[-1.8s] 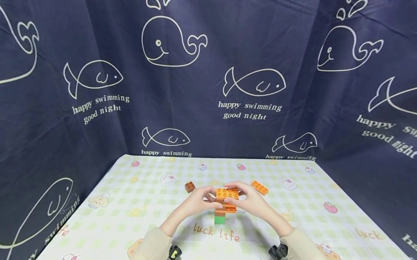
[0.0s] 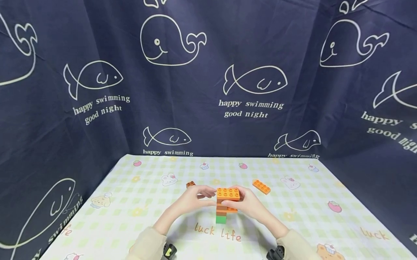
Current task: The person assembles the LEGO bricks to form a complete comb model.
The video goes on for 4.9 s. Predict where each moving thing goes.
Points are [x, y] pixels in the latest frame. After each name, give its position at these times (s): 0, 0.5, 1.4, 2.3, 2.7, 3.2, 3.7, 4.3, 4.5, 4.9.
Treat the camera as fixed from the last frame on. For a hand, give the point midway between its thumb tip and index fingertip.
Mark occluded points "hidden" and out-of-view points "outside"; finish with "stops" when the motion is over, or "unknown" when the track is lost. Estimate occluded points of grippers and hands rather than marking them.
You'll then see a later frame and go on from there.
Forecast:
brown square LEGO brick: [190, 185] [190, 185] [190, 185] [192, 186] [192, 186] [192, 187] [194, 186] [196, 185] [199, 185] [204, 182]
left hand: [220, 198] [210, 189] [202, 181] [196, 184] [194, 187] [195, 189] [198, 187] [199, 186] [201, 185] [206, 183]

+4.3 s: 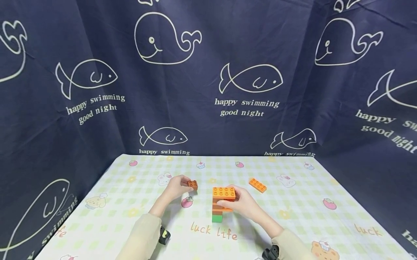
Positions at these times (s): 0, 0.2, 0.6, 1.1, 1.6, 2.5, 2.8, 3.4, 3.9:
brown square LEGO brick: [192, 185] [195, 184] [200, 181] [206, 178] [211, 179] [217, 185] [218, 187] stops
left hand: [195, 186] [197, 185] [202, 182] [209, 178] [212, 179] [219, 185] [221, 187] stops

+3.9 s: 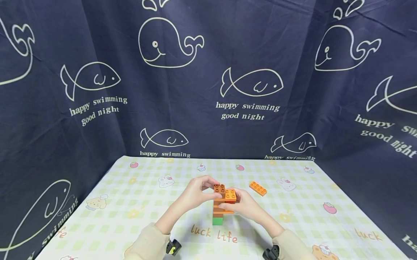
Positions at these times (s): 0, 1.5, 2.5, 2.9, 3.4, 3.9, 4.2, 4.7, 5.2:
right hand: [224, 201] [224, 201] [231, 199] [238, 198] [246, 191] [253, 188] [258, 188] [261, 187] [263, 187]

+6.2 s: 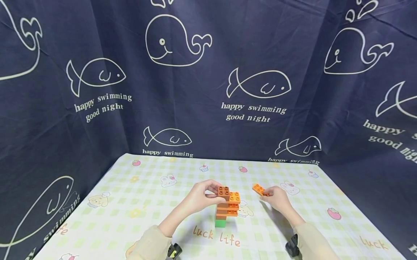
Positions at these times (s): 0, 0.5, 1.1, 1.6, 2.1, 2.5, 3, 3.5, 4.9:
flat orange LEGO plate: [261, 191] [260, 193] [260, 195] [259, 197] [259, 197] [261, 195] [260, 190] [256, 186] [242, 180]
right hand: [267, 197] [266, 199] [268, 199] [266, 201] [265, 201] [265, 197] [264, 191] [260, 186] [245, 181]

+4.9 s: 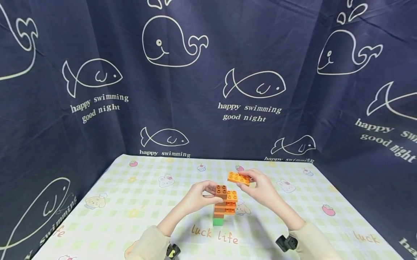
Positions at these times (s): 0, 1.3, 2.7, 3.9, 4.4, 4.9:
flat orange LEGO plate: [239, 178] [228, 186] stops
right hand: [242, 179] [229, 188] [230, 190] [235, 190] [238, 189] [238, 186]

